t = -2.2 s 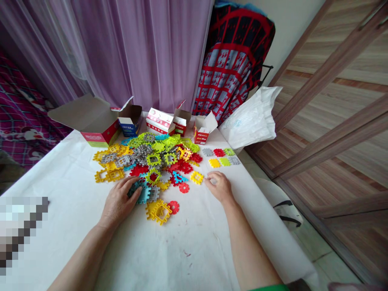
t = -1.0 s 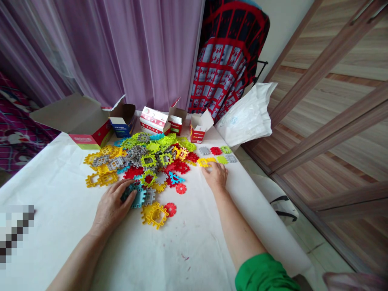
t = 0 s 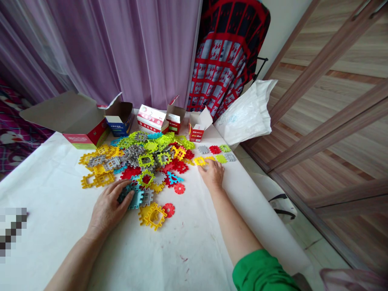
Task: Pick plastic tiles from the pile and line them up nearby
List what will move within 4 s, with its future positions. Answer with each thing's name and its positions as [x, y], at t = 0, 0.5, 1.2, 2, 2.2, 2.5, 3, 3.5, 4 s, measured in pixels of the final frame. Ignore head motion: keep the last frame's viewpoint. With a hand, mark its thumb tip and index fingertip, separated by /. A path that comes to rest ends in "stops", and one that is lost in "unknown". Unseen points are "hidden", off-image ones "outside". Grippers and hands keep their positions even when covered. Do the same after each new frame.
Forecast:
yellow square frame tile: [156, 217] [156, 217] [156, 217] [156, 217] [154, 212] [161, 191] [164, 189] [193, 177] [195, 179]
right hand: [200, 166]/[204, 161] [202, 167]/[205, 164] [201, 167]/[202, 164] [156, 223]/[159, 206] [148, 223]/[150, 203] [158, 199]/[161, 185] [164, 196]/[165, 188] [202, 176]/[198, 179] [196, 185]/[200, 177]

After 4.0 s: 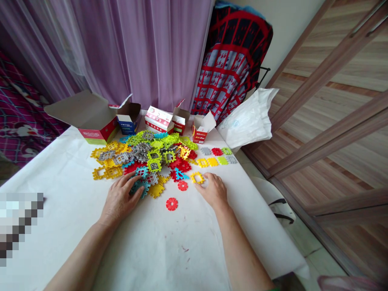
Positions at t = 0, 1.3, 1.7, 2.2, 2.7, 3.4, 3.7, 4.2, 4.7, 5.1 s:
yellow square frame tile: [197, 178] [203, 162] stops
green square frame tile: [154, 166] [154, 166] [154, 166] [154, 166] [154, 166] [159, 164] [199, 170] [203, 183] [204, 182] [230, 170]
right hand: [198, 183]/[202, 176] [203, 166]/[209, 161] [203, 167]/[208, 162] [202, 167]/[208, 162] [187, 167]/[185, 164] [164, 166]/[162, 165] [202, 174]/[199, 173] [213, 183]/[210, 176] [207, 187]/[205, 177] [227, 173]/[235, 170]

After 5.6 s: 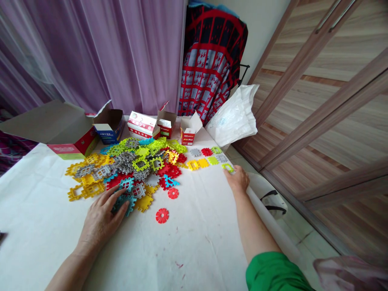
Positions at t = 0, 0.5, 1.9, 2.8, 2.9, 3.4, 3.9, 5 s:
green square frame tile: [157, 163] [157, 163] [156, 165] [197, 181] [196, 181] [201, 179] [227, 164] [228, 167]
right hand: [225, 170]/[232, 166] [225, 169]/[232, 167] [155, 170]/[159, 162] [200, 187]/[201, 174] [199, 187]/[201, 175] [201, 185]/[204, 178] [225, 169]/[231, 166] [229, 170]/[236, 165]

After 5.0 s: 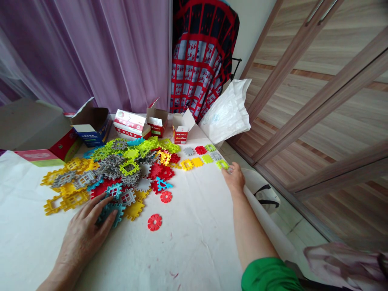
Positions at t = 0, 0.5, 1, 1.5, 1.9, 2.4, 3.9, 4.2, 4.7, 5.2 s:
left hand: [115, 212]/[114, 197] [115, 212]/[114, 197] [116, 210]/[116, 196] [108, 208]/[107, 193] [97, 204]/[87, 190] [99, 204]/[91, 190] [93, 208]/[90, 192] [125, 227]/[110, 200] [113, 226]/[108, 208] [109, 227]/[106, 209]
right hand: [223, 169]/[230, 162] [223, 169]/[231, 163] [220, 170]/[221, 163] [137, 175]/[143, 162] [104, 185]/[99, 175] [121, 165]/[131, 155] [131, 179]/[123, 171] [160, 174]/[156, 166] [168, 190]/[163, 186] [146, 203]/[144, 188]

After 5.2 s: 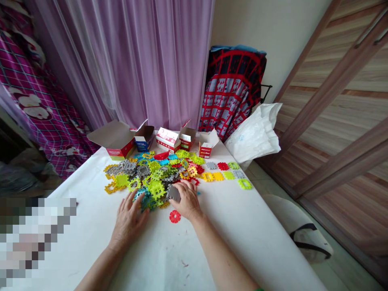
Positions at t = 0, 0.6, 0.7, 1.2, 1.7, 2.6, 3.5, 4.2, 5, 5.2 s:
solid grey tile: [174, 193] [213, 190] [213, 190] [213, 190] [218, 181] [213, 165] stops
left hand: [145, 208]/[145, 195] [141, 186]/[140, 176] [141, 185]/[139, 177] [141, 186]/[139, 178] stops
right hand: [171, 199]/[172, 186] [211, 195]/[215, 187] [212, 195]/[215, 187] [215, 198]/[216, 189] [218, 189]/[224, 182] [213, 169]/[218, 164] [217, 169]/[219, 165] [220, 171]/[217, 167] [217, 171]/[213, 168] [221, 171]/[218, 168]

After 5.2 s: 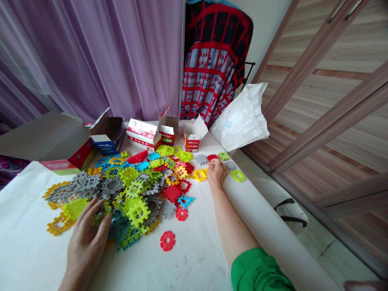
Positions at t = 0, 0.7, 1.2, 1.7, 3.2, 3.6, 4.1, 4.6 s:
yellow square frame tile: [181, 171] [181, 171] [181, 171] [181, 171] [181, 171] [203, 198] stops
right hand: [212, 165]/[208, 163] [211, 166]/[207, 162] [211, 165]/[207, 162] [203, 166]/[202, 165] [218, 196]/[213, 193] [211, 205]/[204, 194] [210, 205]/[204, 191] [207, 203]/[204, 191]

